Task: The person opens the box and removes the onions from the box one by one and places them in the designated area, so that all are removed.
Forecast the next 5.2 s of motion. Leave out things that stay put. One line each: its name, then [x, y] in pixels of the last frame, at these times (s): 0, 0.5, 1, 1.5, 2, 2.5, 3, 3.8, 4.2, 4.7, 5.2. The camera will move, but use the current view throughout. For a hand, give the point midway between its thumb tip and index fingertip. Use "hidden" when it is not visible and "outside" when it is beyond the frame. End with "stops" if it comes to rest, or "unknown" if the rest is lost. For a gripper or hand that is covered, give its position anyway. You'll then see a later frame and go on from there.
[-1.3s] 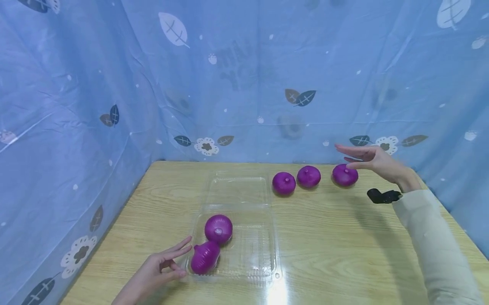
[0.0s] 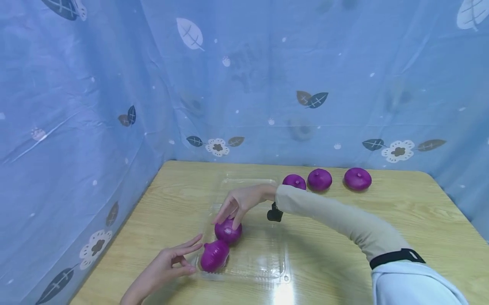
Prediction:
purple onion: [228, 230] [250, 244] [261, 241] [264, 244] [265, 233] [284, 232] [313, 233] [318, 233] [318, 231] [318, 250] [312, 258]
right hand: [225, 228] [232, 217] [254, 248] [264, 254] [264, 245] [282, 240] [310, 235] [316, 238] [315, 227] [319, 250] [314, 260]

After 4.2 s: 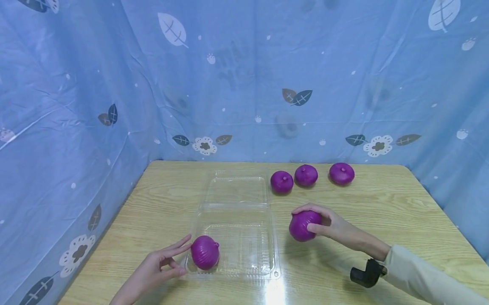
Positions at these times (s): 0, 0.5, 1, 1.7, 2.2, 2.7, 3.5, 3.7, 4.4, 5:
purple onion: [306, 225] [306, 243] [300, 251] [290, 219] [289, 208] [290, 213] stops
right hand: [302, 221] [307, 243] [302, 254] [291, 221] [289, 209] [289, 213] [295, 215] [294, 215] [295, 215] [316, 207]

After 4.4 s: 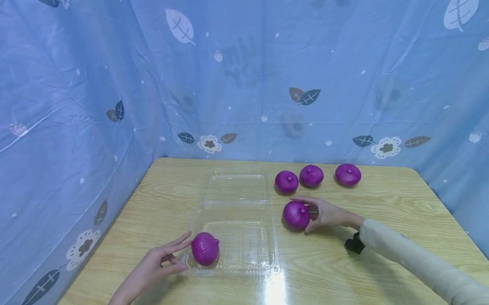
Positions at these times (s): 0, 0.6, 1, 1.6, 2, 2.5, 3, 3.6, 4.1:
purple onion: [205, 248] [205, 248] [205, 248] [205, 248] [205, 248] [246, 246] [251, 242] [251, 234] [262, 225]
right hand: [300, 216] [321, 208] [314, 201] [235, 214] [200, 240] [213, 231] [246, 250] [248, 246] [257, 234]

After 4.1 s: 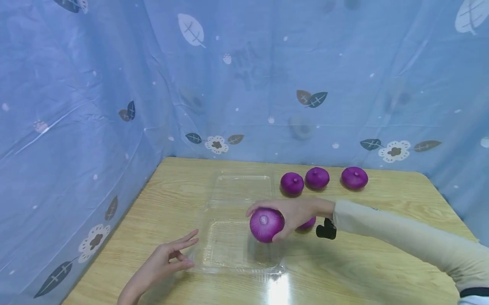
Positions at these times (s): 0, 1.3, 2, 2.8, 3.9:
purple onion: [267, 224] [300, 232] [328, 243] [339, 236] [337, 209]
right hand: [262, 233] [298, 229] [326, 244] [338, 240] [335, 211]

